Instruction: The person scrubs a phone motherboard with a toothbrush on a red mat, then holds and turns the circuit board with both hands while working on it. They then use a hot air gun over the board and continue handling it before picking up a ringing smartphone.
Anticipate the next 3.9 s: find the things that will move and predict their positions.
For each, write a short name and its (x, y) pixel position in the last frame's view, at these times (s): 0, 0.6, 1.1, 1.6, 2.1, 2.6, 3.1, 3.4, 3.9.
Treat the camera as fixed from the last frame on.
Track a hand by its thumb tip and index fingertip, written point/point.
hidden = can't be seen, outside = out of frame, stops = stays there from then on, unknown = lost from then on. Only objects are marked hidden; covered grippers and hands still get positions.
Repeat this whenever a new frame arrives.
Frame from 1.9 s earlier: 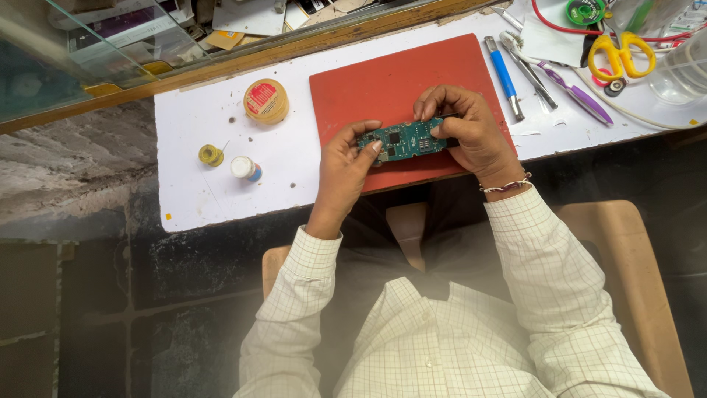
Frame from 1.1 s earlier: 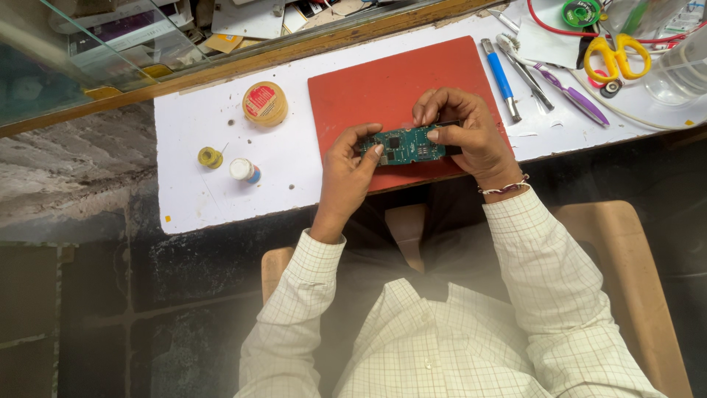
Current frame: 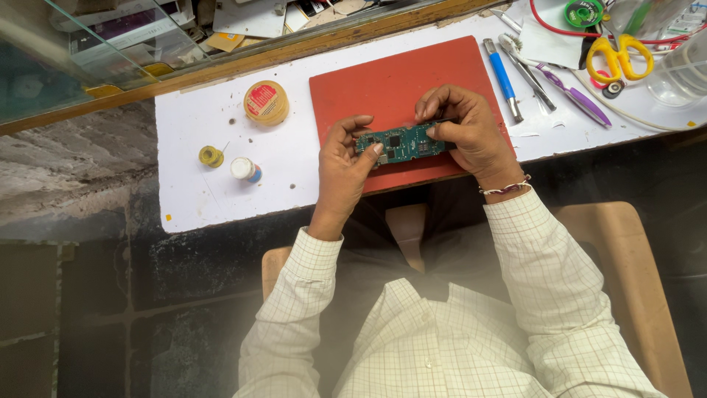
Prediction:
left hand: (380, 145)/(371, 119) (384, 149)/(372, 121) (384, 147)/(374, 122) (381, 145)/(373, 120) (380, 146)/(372, 121) (385, 149)/(379, 133) (397, 155)/(392, 140) (400, 157)/(396, 144) (379, 145)/(371, 140)
right hand: (432, 135)/(431, 115) (430, 142)/(432, 118) (429, 139)/(432, 118) (425, 139)/(433, 119) (427, 130)/(434, 114) (434, 121)/(430, 118) (457, 98)/(460, 92) (453, 98)/(455, 93) (448, 99)/(453, 94)

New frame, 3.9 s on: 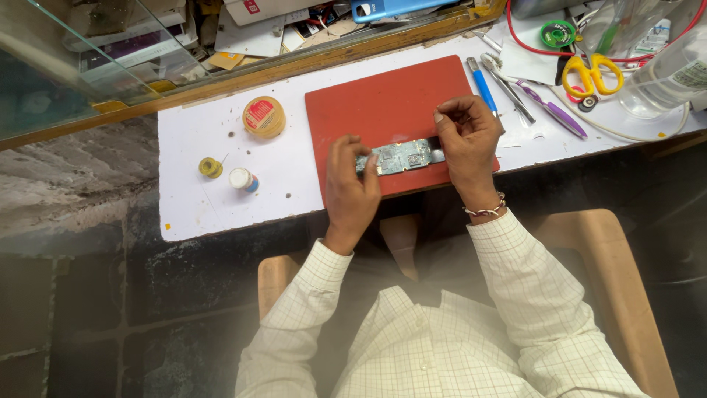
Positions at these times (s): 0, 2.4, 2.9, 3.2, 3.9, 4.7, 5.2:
black hot air gun: hidden hidden (473, 217) (497, 211) (488, 230) (475, 222) (460, 230)
left hand: (372, 156)/(365, 152) (369, 176)/(360, 139) (376, 177)/(369, 138) (377, 176)/(372, 138) (375, 176)/(370, 138) (373, 177)/(367, 137) (357, 180)/(358, 137)
right hand: (437, 113)/(442, 109) outside (463, 232)/(470, 198) (489, 227)/(498, 196) (479, 241)/(487, 209) (470, 240)/(479, 210) (453, 239)/(461, 206)

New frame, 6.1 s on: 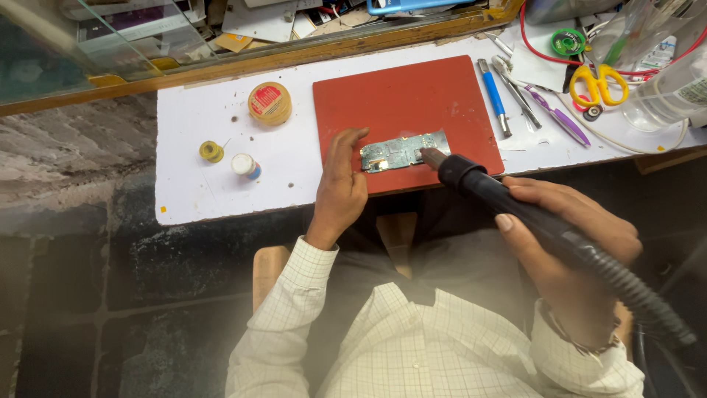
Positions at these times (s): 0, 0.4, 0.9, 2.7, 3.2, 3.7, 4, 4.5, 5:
black hot air gun: (516, 211) (468, 217) (468, 223) hidden hidden hidden hidden hidden hidden
left hand: (352, 178)/(363, 131) (351, 178)/(362, 131) (351, 177)/(362, 131) (333, 178)/(348, 141) (343, 178)/(357, 141) (368, 169)/(361, 146) (372, 179)/(361, 143) (372, 180)/(367, 148) (372, 179)/(367, 150)
right hand: (501, 216)/(515, 190) (459, 228)/(471, 199) (464, 235)/(474, 205) unknown

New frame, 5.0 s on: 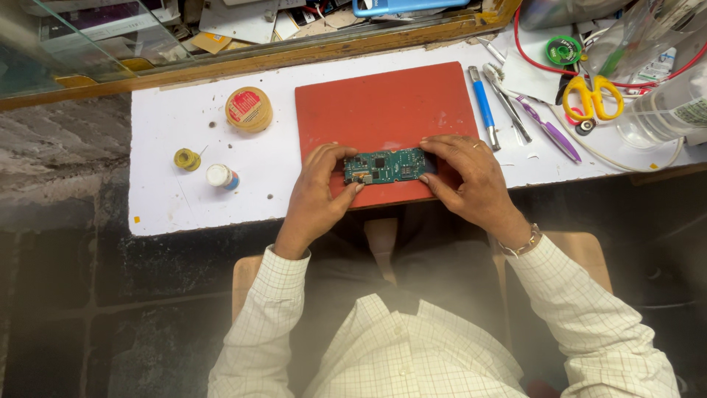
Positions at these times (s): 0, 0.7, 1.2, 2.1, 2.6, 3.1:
right hand: (424, 178)/(425, 144) (426, 173)/(424, 147) (423, 172)/(421, 150) (466, 138)/(475, 108) unknown

